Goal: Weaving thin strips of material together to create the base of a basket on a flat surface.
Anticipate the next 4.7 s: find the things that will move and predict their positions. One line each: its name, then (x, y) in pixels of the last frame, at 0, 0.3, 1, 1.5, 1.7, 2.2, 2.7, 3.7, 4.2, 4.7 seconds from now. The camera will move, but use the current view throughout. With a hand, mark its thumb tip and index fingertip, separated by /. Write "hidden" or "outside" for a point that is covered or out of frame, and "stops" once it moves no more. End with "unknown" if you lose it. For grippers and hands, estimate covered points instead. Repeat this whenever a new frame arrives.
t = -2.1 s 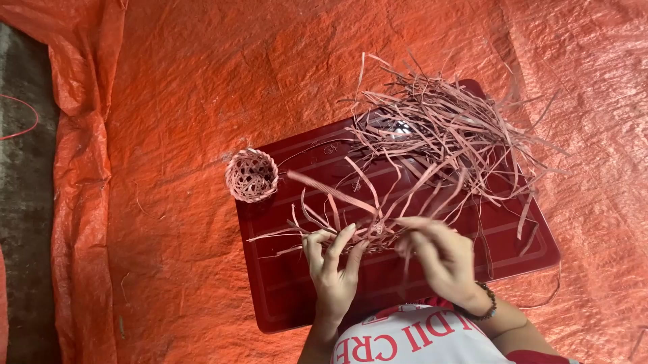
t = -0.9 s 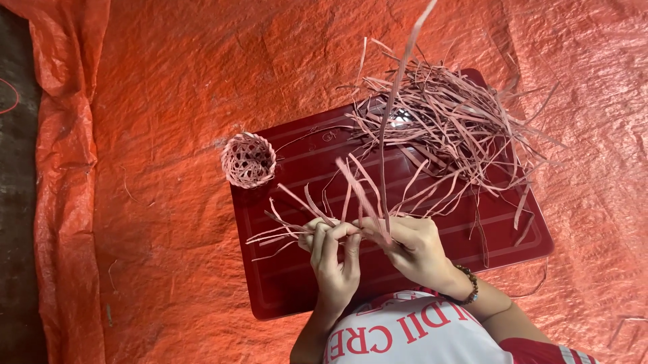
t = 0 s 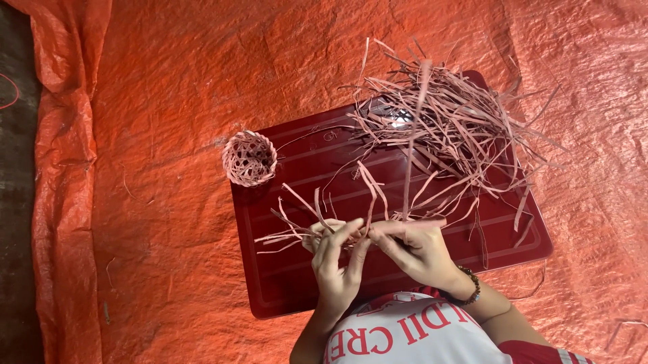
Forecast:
left hand: (368, 241)/(358, 223) (360, 232)/(359, 231) (353, 214)/(346, 214) (356, 220)/(342, 205) (356, 220)/(340, 197) (360, 218)/(350, 210) (364, 219)/(358, 210) (363, 228)/(348, 201) (354, 223)/(334, 199) (346, 220)/(328, 197)
right hand: (380, 239)/(369, 232) (370, 234)/(380, 253) (492, 246)/(460, 230) (430, 218)/(407, 213) (427, 197)/(407, 202) (415, 192)/(403, 205) (374, 215)/(370, 202) (377, 216)/(382, 221) (371, 220)/(369, 216) (384, 219)/(388, 213)

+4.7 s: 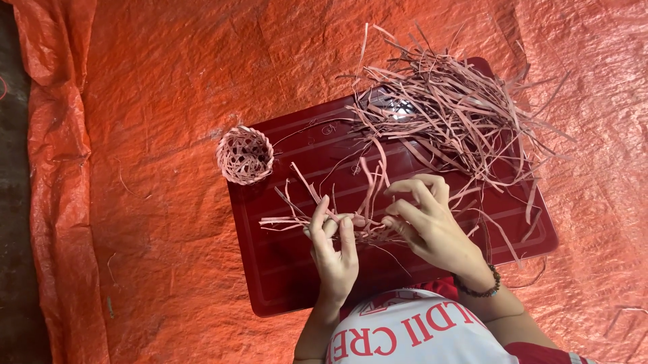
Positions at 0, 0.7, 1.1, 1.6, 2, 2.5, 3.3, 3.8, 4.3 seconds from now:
left hand: (346, 222)/(327, 199) (361, 225)/(340, 203) (373, 226)/(363, 207) (368, 226)/(360, 215) (366, 225)/(359, 216) (369, 248)/(358, 212) (375, 239)/(360, 216) (338, 226)/(372, 218) (377, 231)/(372, 214)
right hand: (386, 221)/(390, 214) (387, 212)/(385, 211) (390, 217)/(391, 215) (396, 213)/(396, 208) (380, 219)/(383, 217) (381, 215)/(384, 208) (386, 218)/(391, 228) (385, 220)/(389, 227) (380, 212)/(379, 194)

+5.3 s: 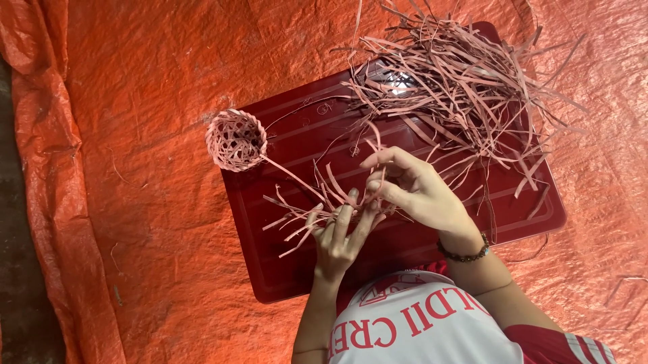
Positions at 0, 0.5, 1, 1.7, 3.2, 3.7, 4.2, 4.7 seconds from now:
partly woven pink basket with loose strip ends: (354, 210) (347, 213) (343, 209) (327, 207) (352, 200) (358, 209) stops
left hand: (376, 215)/(376, 205) (368, 212)/(351, 205) (361, 211)/(351, 204) (350, 209)/(312, 211) (350, 227)/(307, 209) (378, 213)/(347, 186) (365, 213)/(351, 187) (363, 213)/(358, 198)
right hand: (372, 189)/(364, 165) (363, 204)/(357, 193) (358, 213)/(354, 199) (387, 226)/(388, 218) (391, 199)/(388, 188) (378, 205)/(376, 191) (376, 202)/(367, 195) (368, 211)/(363, 193)

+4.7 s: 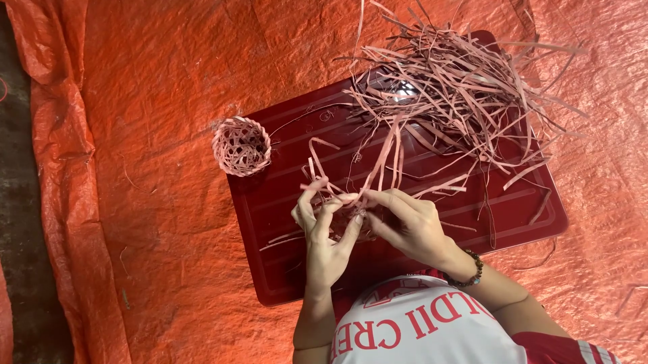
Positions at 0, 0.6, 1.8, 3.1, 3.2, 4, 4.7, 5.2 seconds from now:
partly woven pink basket with loose strip ends: (356, 214) (364, 217) (375, 219) (363, 217) stops
left hand: (361, 216)/(356, 201) (366, 218)/(363, 204) (384, 234)/(373, 199) (379, 223)/(351, 195) (380, 223)/(348, 196) (374, 228)/(362, 217) (381, 229)/(355, 200) (378, 233)/(366, 214)
right hand: (366, 213)/(360, 195) (380, 182)/(372, 161) (397, 205)/(400, 211) (375, 197)/(377, 197) (376, 197)/(376, 196) (372, 201)/(375, 205) (374, 198)/(374, 199) (372, 210)/(372, 210)

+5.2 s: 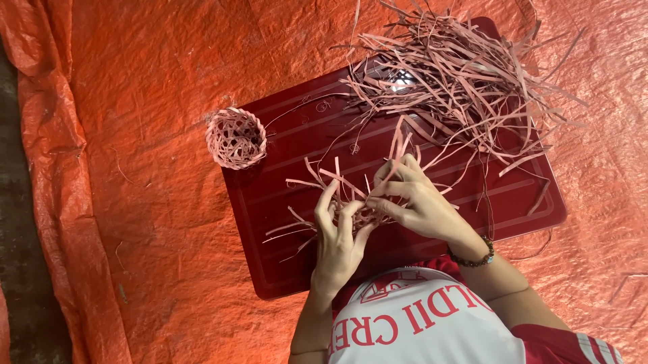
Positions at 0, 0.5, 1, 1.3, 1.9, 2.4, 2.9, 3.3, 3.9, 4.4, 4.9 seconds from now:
partly woven pink basket with loose strip ends: (361, 210) (364, 208) (363, 208) (361, 208) (343, 210) (339, 212) (352, 203) (344, 201) (343, 198) stops
left hand: (375, 225)/(363, 206) (383, 221)/(366, 197) (385, 220)/(365, 200) (382, 218)/(363, 196) (351, 219)/(335, 192) (354, 225)/(347, 211) (362, 213)/(349, 202) (346, 201)/(340, 183) (355, 202)/(331, 164) (355, 202)/(345, 173) (353, 198)/(353, 193)
right hand: (370, 202)/(370, 202) (370, 202)/(380, 199) (365, 204)/(380, 198) (365, 207)/(378, 197) (423, 189)/(423, 178) (379, 198)/(389, 194) (398, 204)/(392, 210) (369, 184)/(366, 186) (360, 191)/(354, 189) (359, 190)/(355, 190) (353, 191)/(353, 190)

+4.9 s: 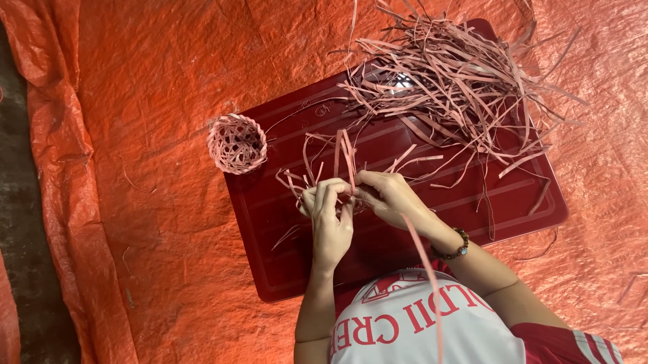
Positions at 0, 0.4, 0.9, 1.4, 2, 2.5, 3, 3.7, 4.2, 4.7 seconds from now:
partly woven pink basket with loose strip ends: (341, 197) (341, 195) (341, 195) (341, 196) (342, 196) (341, 195) (338, 193) (333, 195) (324, 199) (326, 206)
left hand: (352, 200)/(352, 195) (346, 196)/(354, 187) (346, 193)/(353, 183) (348, 193)/(349, 180) (340, 190)/(341, 187) (354, 192)/(345, 190) (337, 187)/(336, 190) (344, 193)/(343, 195) (333, 190)/(335, 187) (348, 203)/(352, 202)
right hand: (351, 194)/(352, 192) (353, 195)/(347, 189) (351, 195)/(352, 187) (355, 193)/(350, 186) (349, 195)/(347, 189) (349, 192)/(347, 189) (350, 187)/(350, 185) (346, 188)/(363, 181) (350, 215)/(343, 195) (366, 191)/(356, 186)

